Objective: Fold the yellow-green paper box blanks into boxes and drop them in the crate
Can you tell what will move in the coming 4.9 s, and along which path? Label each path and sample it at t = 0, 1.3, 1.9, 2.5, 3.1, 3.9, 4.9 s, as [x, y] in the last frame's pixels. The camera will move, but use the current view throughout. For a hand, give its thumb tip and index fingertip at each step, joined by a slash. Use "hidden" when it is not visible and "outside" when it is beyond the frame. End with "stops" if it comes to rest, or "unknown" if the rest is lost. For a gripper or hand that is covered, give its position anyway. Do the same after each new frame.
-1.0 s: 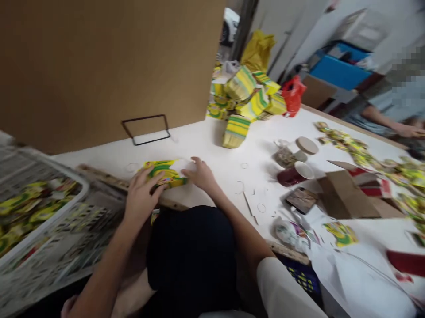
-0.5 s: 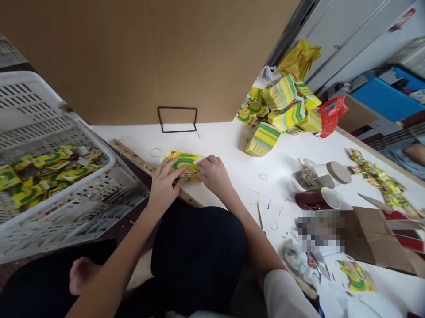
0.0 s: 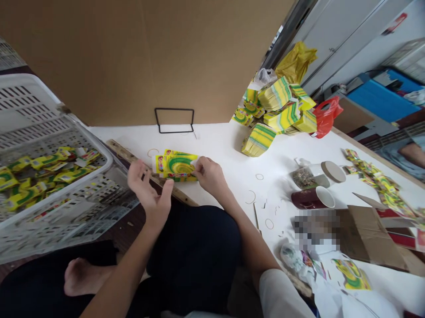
yellow-green paper box: [178, 163] [170, 174] [185, 182] [189, 190] [173, 183] hidden hidden
yellow-green paper box: hidden hidden hidden hidden hidden [182, 163] [153, 183]
left hand: [172, 179]/[139, 161] [142, 176]/[147, 164] [188, 189]/[177, 163] [192, 195]/[187, 174] [182, 192]/[170, 172] unknown
right hand: [195, 173]/[196, 171] [187, 176]/[184, 176] [191, 171]/[190, 148] [186, 197]/[167, 167] [182, 193]/[170, 179] [194, 167]/[197, 158] [176, 204]/[181, 193]

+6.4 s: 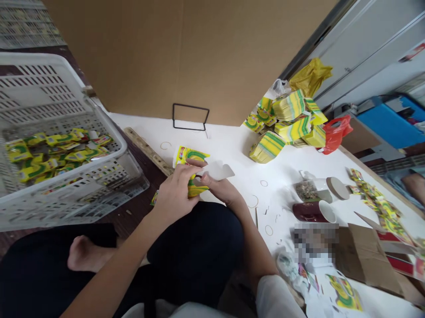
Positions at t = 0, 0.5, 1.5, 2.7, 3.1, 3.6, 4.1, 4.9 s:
yellow-green paper box: [195, 184] [191, 172] [189, 175] hidden hidden hidden hidden hidden
yellow-green paper box: hidden hidden hidden [173, 176] [180, 174] [185, 173] [177, 172] [176, 176]
left hand: [194, 190]/[200, 169] [189, 185]/[180, 159] [191, 185]/[184, 165] [181, 169]/[184, 158] [199, 180]/[186, 163] [175, 173]/[175, 171] [193, 177]/[172, 151] unknown
right hand: [203, 176]/[185, 160] [200, 174]/[190, 154] [193, 185]/[197, 150] [192, 199]/[194, 184] [191, 197]/[195, 177] [198, 177]/[190, 179] [193, 193]/[184, 173] [191, 197]/[195, 178]

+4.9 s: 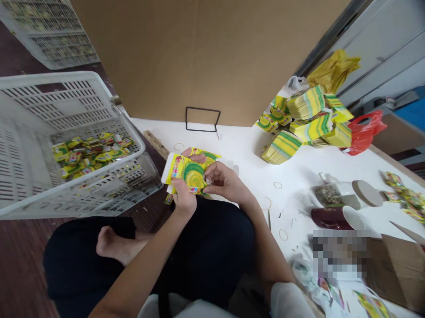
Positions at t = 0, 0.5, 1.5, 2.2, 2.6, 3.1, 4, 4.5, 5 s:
yellow-green paper box: [188, 174] [189, 176] [203, 174] [207, 172] [200, 173] [199, 173] hidden hidden hidden
yellow-green paper box: hidden hidden hidden hidden hidden hidden [208, 155] [196, 171] [188, 181]
right hand: [202, 194]/[206, 176] [201, 200]/[201, 176] [204, 178]/[204, 165] [205, 183]/[196, 159] [205, 183]/[196, 170] [205, 184]/[200, 177] [213, 166]/[221, 166] [203, 195]/[205, 174] [207, 176]/[201, 177]

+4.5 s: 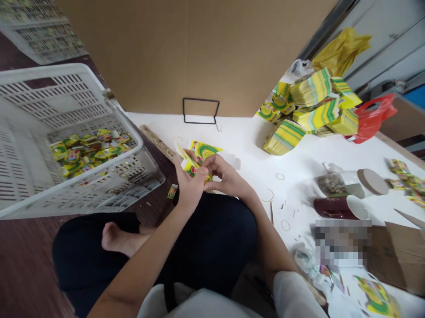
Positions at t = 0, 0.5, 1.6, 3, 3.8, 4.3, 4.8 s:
yellow-green paper box: [195, 165] [187, 175] [209, 173] hidden hidden hidden hidden
yellow-green paper box: hidden hidden hidden [206, 154] [196, 154] [176, 166] [192, 166]
left hand: [199, 157]/[193, 151] [180, 171]/[173, 140] [207, 187]/[210, 159] unknown
right hand: [202, 190]/[204, 168] [206, 170]/[200, 171] unknown

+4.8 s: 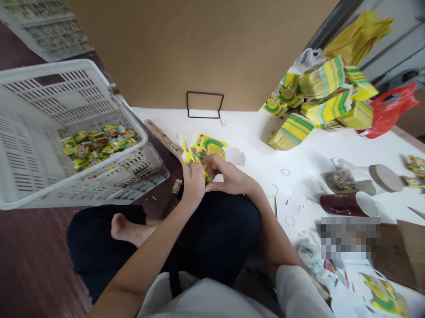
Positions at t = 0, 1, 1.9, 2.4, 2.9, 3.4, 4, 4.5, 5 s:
yellow-green paper box: [195, 159] [193, 165] [209, 163] [202, 162] [207, 159] hidden hidden hidden hidden
yellow-green paper box: hidden hidden hidden hidden hidden [211, 147] [192, 157] [185, 165] [199, 166]
left hand: [195, 159]/[196, 143] [206, 173]/[182, 136] [212, 178]/[206, 153] [203, 176]/[197, 155] [208, 169]/[197, 149] [167, 151]/[161, 147] [196, 156]/[201, 149] [190, 159]/[197, 156] [196, 156]/[194, 156]
right hand: [201, 188]/[203, 168] [210, 165]/[206, 169] [209, 171]/[197, 147] [208, 173]/[200, 161] [211, 165]/[214, 135] [221, 158]/[225, 151] [204, 170]/[214, 164] [205, 192]/[205, 175] [208, 164]/[212, 164]

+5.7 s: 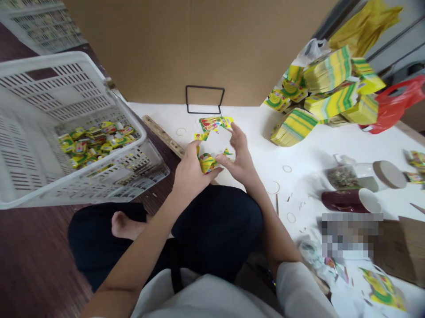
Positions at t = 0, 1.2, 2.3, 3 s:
yellow-green paper box: [210, 160] [203, 160] [107, 140] hidden
left hand: [216, 168]/[202, 142] [207, 174]/[199, 153] [128, 141]/[66, 116] [157, 190]/[148, 181]
right hand: [217, 158]/[222, 126] [209, 168]/[201, 161] [232, 127]/[233, 111] [219, 130]/[217, 118]

